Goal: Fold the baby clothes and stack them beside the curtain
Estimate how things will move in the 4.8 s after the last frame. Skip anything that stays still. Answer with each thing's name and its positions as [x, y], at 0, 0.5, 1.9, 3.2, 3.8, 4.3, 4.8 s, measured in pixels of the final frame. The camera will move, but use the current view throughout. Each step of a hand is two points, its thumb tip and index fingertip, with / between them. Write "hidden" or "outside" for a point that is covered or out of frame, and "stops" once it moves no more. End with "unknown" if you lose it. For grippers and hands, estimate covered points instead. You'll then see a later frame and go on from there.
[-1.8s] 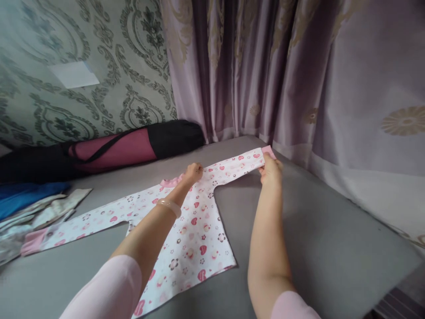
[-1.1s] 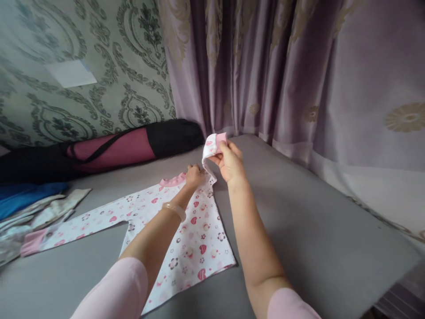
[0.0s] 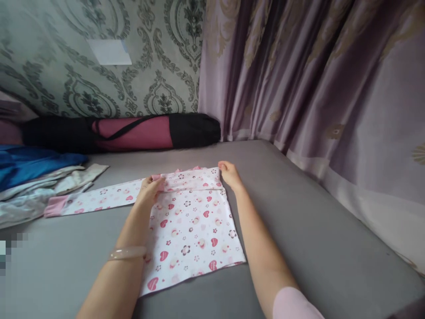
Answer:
left hand: [167, 177]/[163, 176] [160, 178]/[162, 179] [176, 184]/[171, 176] [178, 185]/[169, 176] [170, 182]/[169, 175] [166, 187]/[168, 175] [166, 186]/[169, 177]
right hand: [222, 166]/[216, 162] [201, 179]/[208, 170] [179, 190]/[183, 178] [195, 175]/[201, 166] [182, 177]/[185, 166] [185, 176]/[190, 165] [208, 181]/[215, 171]

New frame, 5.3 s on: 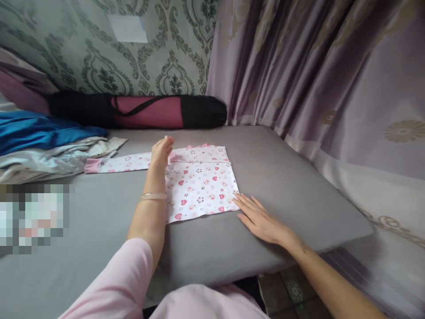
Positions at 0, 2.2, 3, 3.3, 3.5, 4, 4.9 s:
left hand: [167, 136]/[172, 137] [96, 158]/[82, 158] [133, 109]/[134, 112] [176, 119]/[177, 123] [200, 135]/[200, 133] [176, 165]/[169, 151] [169, 156]/[170, 147]
right hand: [240, 213]/[232, 199] [168, 157]/[171, 150] [171, 156]/[170, 147] [202, 144]/[195, 145] [222, 143]/[208, 146] [213, 149]/[213, 148] [214, 151]/[211, 145]

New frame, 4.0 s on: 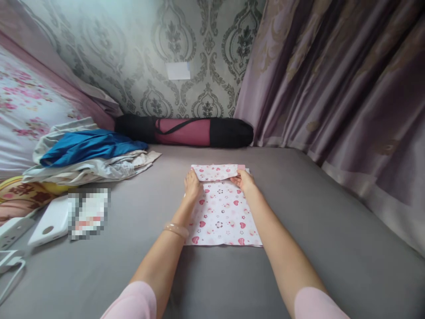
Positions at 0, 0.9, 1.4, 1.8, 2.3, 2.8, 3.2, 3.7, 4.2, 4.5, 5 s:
left hand: [198, 183]/[194, 168] [192, 174]/[195, 165] [205, 173]/[203, 168] [206, 174]/[201, 167] [207, 174]/[200, 167] [206, 173]/[198, 167] [193, 185]/[188, 176] [182, 218]/[175, 209] [183, 228]/[181, 212] [182, 221]/[174, 231] [178, 224]/[179, 223]
right hand: [235, 171]/[235, 170] [236, 173]/[234, 167] [207, 179]/[206, 171] [219, 179]/[222, 170] [233, 177]/[234, 171] [233, 177]/[238, 170] [260, 188]/[258, 181] [262, 228]/[260, 219] [262, 235]/[256, 232] [262, 240]/[258, 236] [267, 241]/[260, 233]

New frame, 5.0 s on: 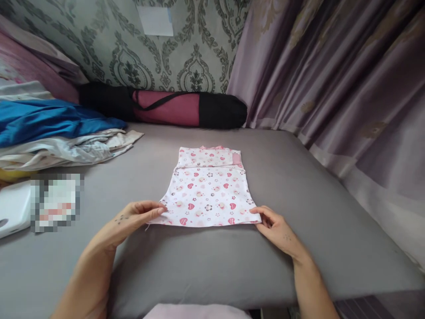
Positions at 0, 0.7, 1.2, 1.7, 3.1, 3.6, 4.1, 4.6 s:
white baby shirt with pink hearts: [209, 186] [209, 185] [209, 208] [210, 184] [211, 176] stops
left hand: [164, 211]/[166, 208] [158, 207]/[164, 200] [138, 245]/[154, 234] [172, 168]/[169, 171] [178, 177]/[171, 180] [177, 187]/[172, 181] [173, 185]/[171, 178] [202, 172]/[204, 168]
right hand: [255, 222]/[249, 214] [258, 215]/[251, 209] [272, 250]/[262, 243] [255, 176]/[251, 180] [251, 166]/[248, 168] [225, 178]/[228, 167] [224, 177]/[231, 166] [204, 175]/[204, 165]

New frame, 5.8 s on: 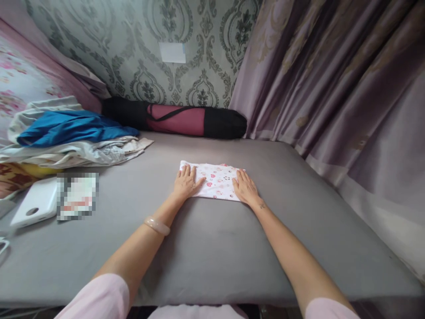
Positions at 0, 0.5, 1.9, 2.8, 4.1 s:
left hand: [204, 178]/[194, 167] [196, 181]/[190, 172] [193, 182]/[191, 175] [184, 177]/[189, 172] [171, 168]/[175, 166]
right hand: [234, 180]/[238, 171] [236, 180]/[241, 170] [217, 177]/[219, 169] [194, 174]/[197, 166] [175, 181]/[177, 169]

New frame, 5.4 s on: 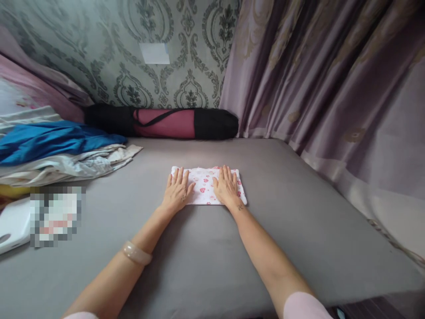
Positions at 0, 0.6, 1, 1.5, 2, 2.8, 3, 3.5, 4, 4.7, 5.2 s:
white baby shirt with pink hearts: [206, 185] [206, 186] [204, 187] [208, 186] [210, 160] [205, 185] stops
left hand: [193, 186]/[189, 174] [183, 173]/[190, 170] stops
right hand: [213, 179]/[220, 169] [233, 174]/[230, 168] [236, 175]/[231, 170] [237, 172]/[232, 169] [246, 156]/[241, 151] [226, 172]/[220, 173] [207, 177]/[205, 169] [206, 182]/[206, 173] [220, 177]/[224, 170] [227, 168]/[225, 168] [221, 179]/[224, 172]

